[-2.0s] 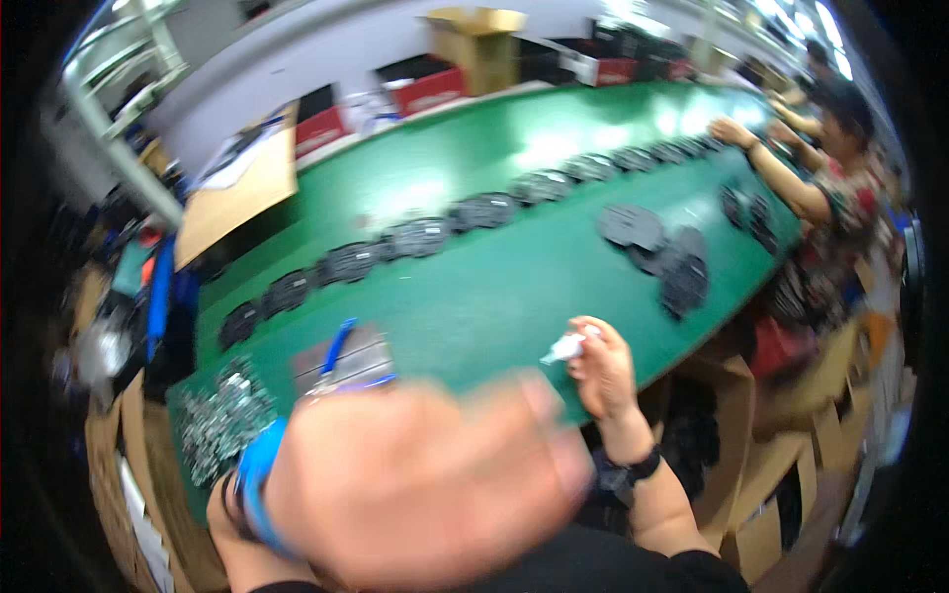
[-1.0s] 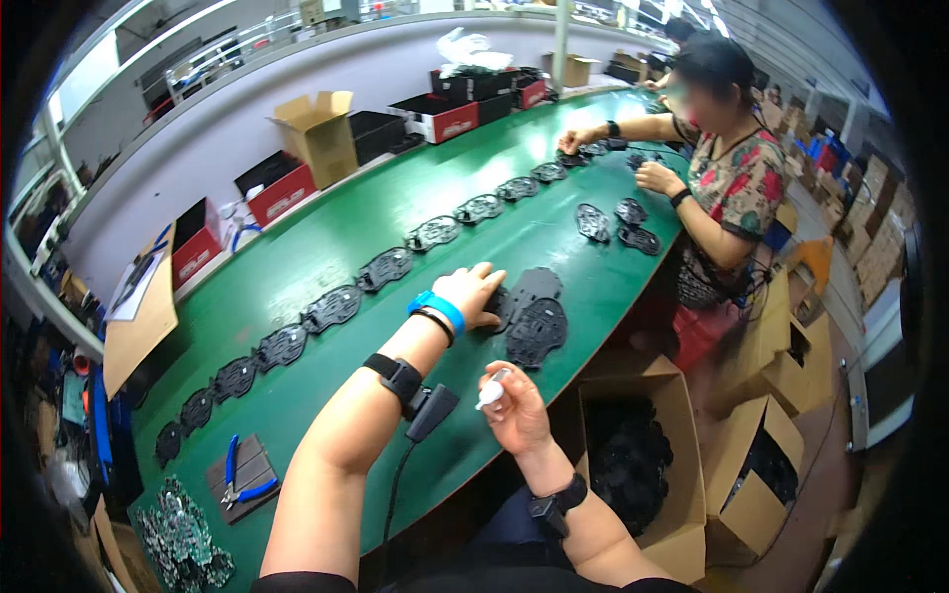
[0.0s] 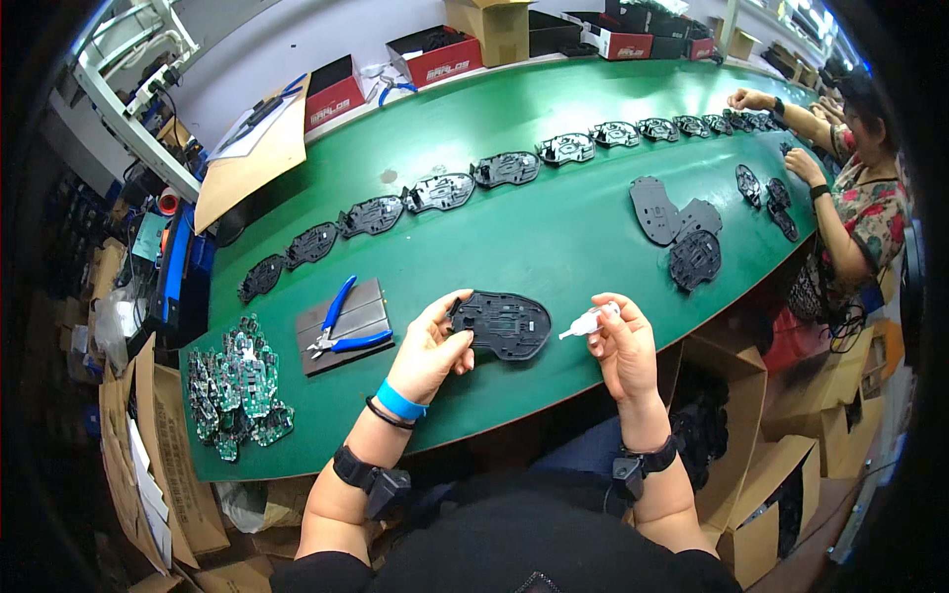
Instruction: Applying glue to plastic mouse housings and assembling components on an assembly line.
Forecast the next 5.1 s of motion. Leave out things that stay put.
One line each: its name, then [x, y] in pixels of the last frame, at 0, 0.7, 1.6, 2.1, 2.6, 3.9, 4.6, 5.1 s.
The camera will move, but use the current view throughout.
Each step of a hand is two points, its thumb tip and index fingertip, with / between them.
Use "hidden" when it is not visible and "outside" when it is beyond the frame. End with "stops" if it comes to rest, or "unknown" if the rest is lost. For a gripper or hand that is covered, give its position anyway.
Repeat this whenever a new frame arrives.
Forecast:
small white glue bottle: [589, 322] [570, 336] [573, 337] [580, 330] [591, 317] [593, 314] [660, 330] [673, 338]
black plastic mouse housing: [501, 325] [490, 351] [491, 348] [496, 345] [232, 262] [236, 296] [255, 278] [255, 278]
black plastic mouse housing: [654, 211] [654, 211] [654, 211] [654, 211] [654, 211] [654, 211] [645, 212] [606, 242]
left hand: [473, 338]/[472, 296] [460, 366]/[461, 318] [463, 364]/[463, 316] [464, 362]/[463, 314] [220, 277]/[207, 258] [269, 266]/[269, 278] [647, 197]/[626, 183] [580, 220]/[576, 192]
right hand: [607, 309]/[599, 296] [582, 326]/[579, 311] [583, 331]/[584, 312] [592, 320]/[590, 304] [606, 301]/[600, 287] [607, 301]/[601, 288] [688, 326]/[679, 313] [695, 330]/[686, 319]

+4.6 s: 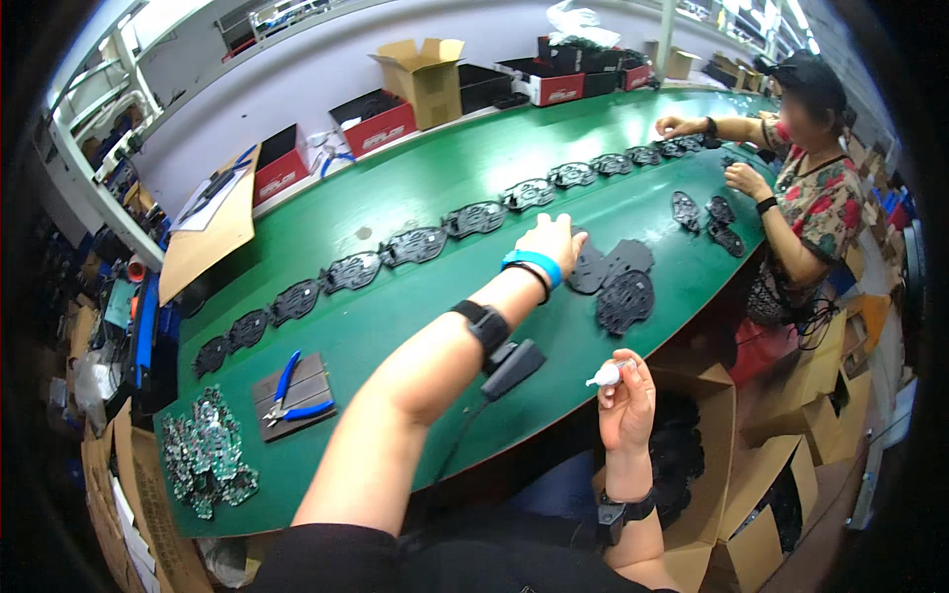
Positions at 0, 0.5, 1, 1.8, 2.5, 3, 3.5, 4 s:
small white glue bottle: [607, 375] [622, 381] [528, 393] [469, 404] [461, 407] [465, 405] [470, 403] [492, 382]
black plastic mouse housing: [580, 261] [533, 300] [344, 372] [392, 428] [398, 427] [398, 427] [405, 425] [343, 399]
left hand: [586, 243]/[565, 231] [518, 276]/[512, 248] [325, 373]/[321, 340] [379, 434]/[369, 406] [384, 435]/[373, 408] [383, 432]/[372, 406] [387, 432]/[376, 406] [314, 408]/[301, 383]
right hand: [635, 367]/[626, 355] [645, 369]/[635, 359] [548, 378]/[541, 360] [479, 390]/[477, 376] [468, 400]/[467, 381] unknown

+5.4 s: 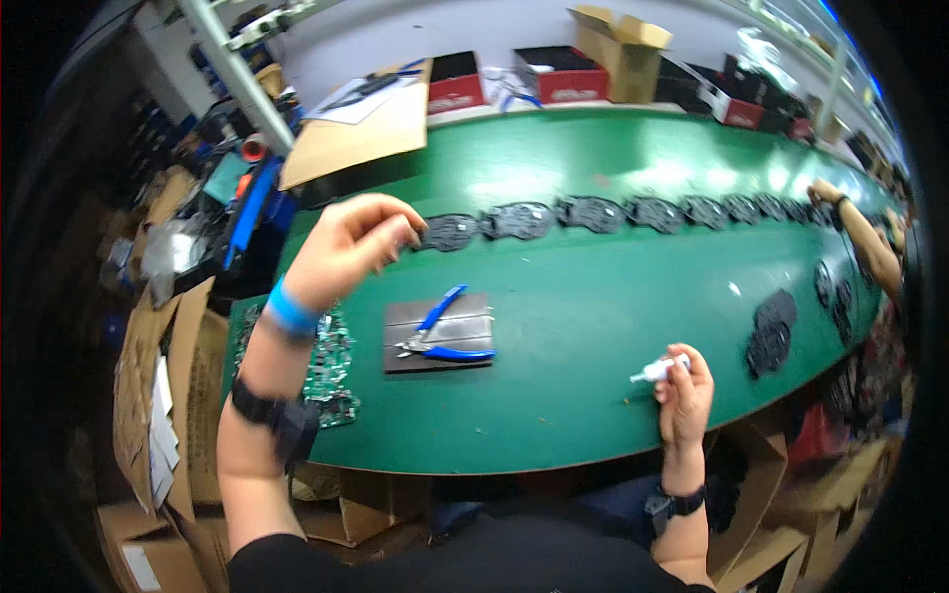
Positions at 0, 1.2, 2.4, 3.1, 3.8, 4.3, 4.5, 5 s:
small white glue bottle: [658, 371] [769, 423] [668, 395] [657, 394] stops
black plastic mouse housing: [768, 348] [754, 331] [618, 384] [605, 381] [597, 389] stops
left hand: [394, 231]/[402, 238] [736, 336]/[721, 302] [579, 388]/[571, 353] [568, 384]/[560, 350] [566, 388]/[560, 355] [562, 390]/[558, 355] stops
right hand: [676, 359]/[674, 346] [787, 425]/[782, 409] [687, 387]/[682, 375] [679, 383]/[671, 373] [667, 381]/[666, 366] [663, 383]/[664, 368] unknown

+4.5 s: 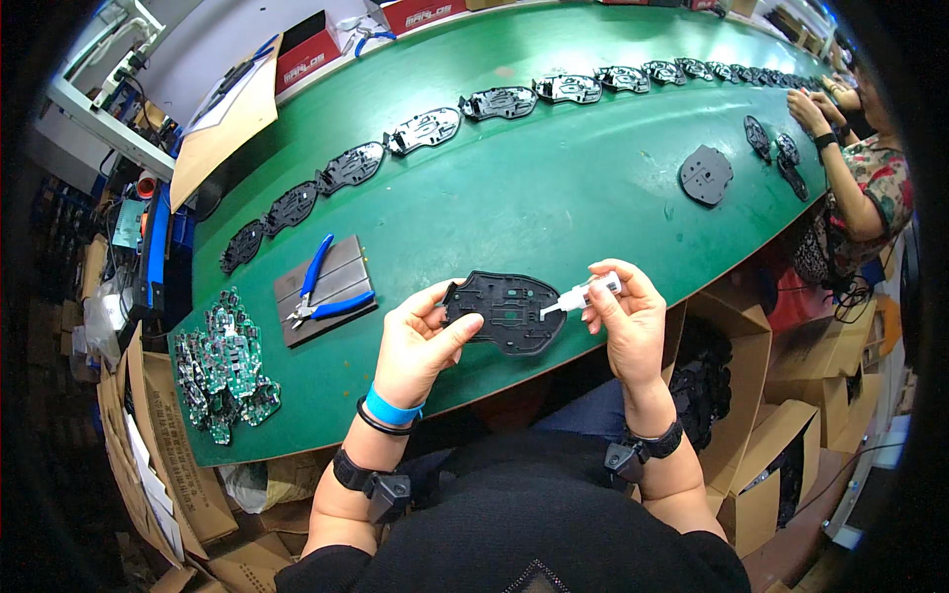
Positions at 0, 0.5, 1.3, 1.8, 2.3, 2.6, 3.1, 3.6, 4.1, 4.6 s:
small white glue bottle: [589, 295] [587, 297] [581, 299] [576, 300] [574, 306] [583, 287] [606, 271] [613, 273] [643, 245] [620, 254]
black plastic mouse housing: [506, 311] [503, 314] [498, 314] [494, 315] [490, 313] [487, 312] [213, 248] [245, 256] [231, 255] [231, 255]

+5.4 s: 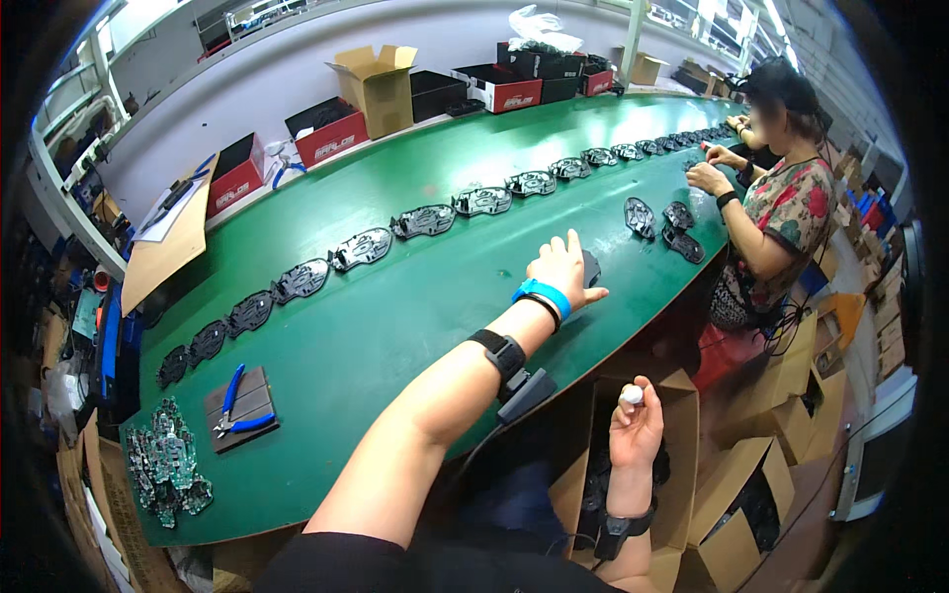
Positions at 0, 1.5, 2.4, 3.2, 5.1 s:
small white glue bottle: [630, 396] [428, 411] [419, 419] [426, 415] [372, 387]
black plastic mouse housing: [583, 270] [372, 428] [373, 431] [377, 431] [172, 371]
left hand: [598, 294]/[567, 229] [354, 438]/[349, 399] [348, 442]/[344, 403] [345, 439]/[343, 402] [160, 363]/[157, 366]
right hand: [653, 388]/[641, 377] [454, 398]/[454, 382] [444, 411]/[447, 389] [455, 401]/[456, 385] [417, 381]/[402, 371]

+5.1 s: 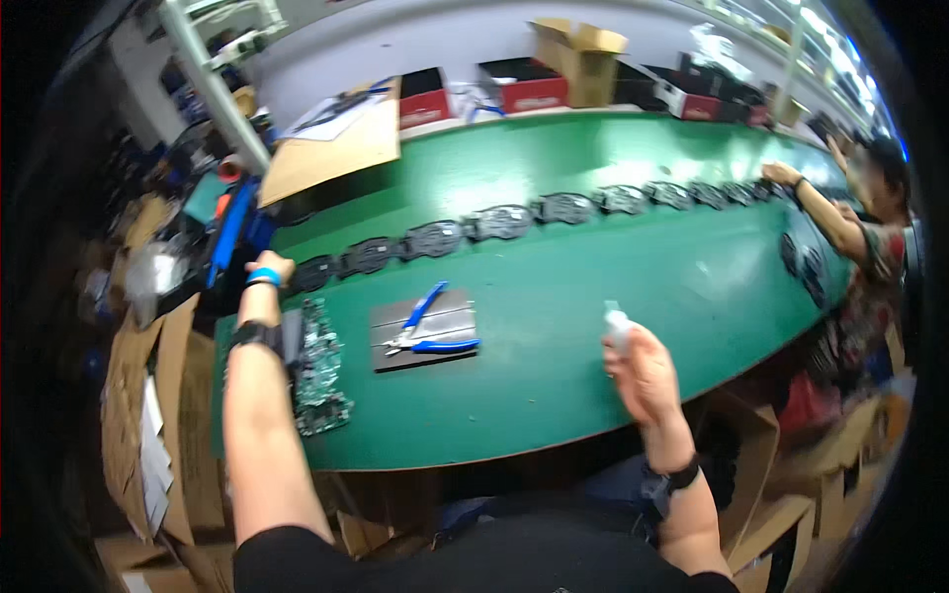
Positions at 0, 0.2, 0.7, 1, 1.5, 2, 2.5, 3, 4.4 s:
small white glue bottle: [618, 329] [550, 308] [496, 313] [488, 321] [477, 325] stops
left hand: [282, 266]/[276, 270] [335, 270]/[337, 252] [539, 490]/[556, 463] [546, 492]/[565, 468] [599, 505]/[612, 492] [684, 460]/[685, 462] [683, 462]/[685, 467] [668, 454]/[668, 460] [647, 437]/[650, 442]
right hand: [644, 334]/[620, 324] [560, 314]/[541, 309] [490, 329]/[497, 313] [483, 339]/[487, 304] [739, 363]/[738, 353] [742, 534]/[737, 535] [652, 480]/[678, 481] [640, 473]/[663, 471] [678, 518]/[674, 524]

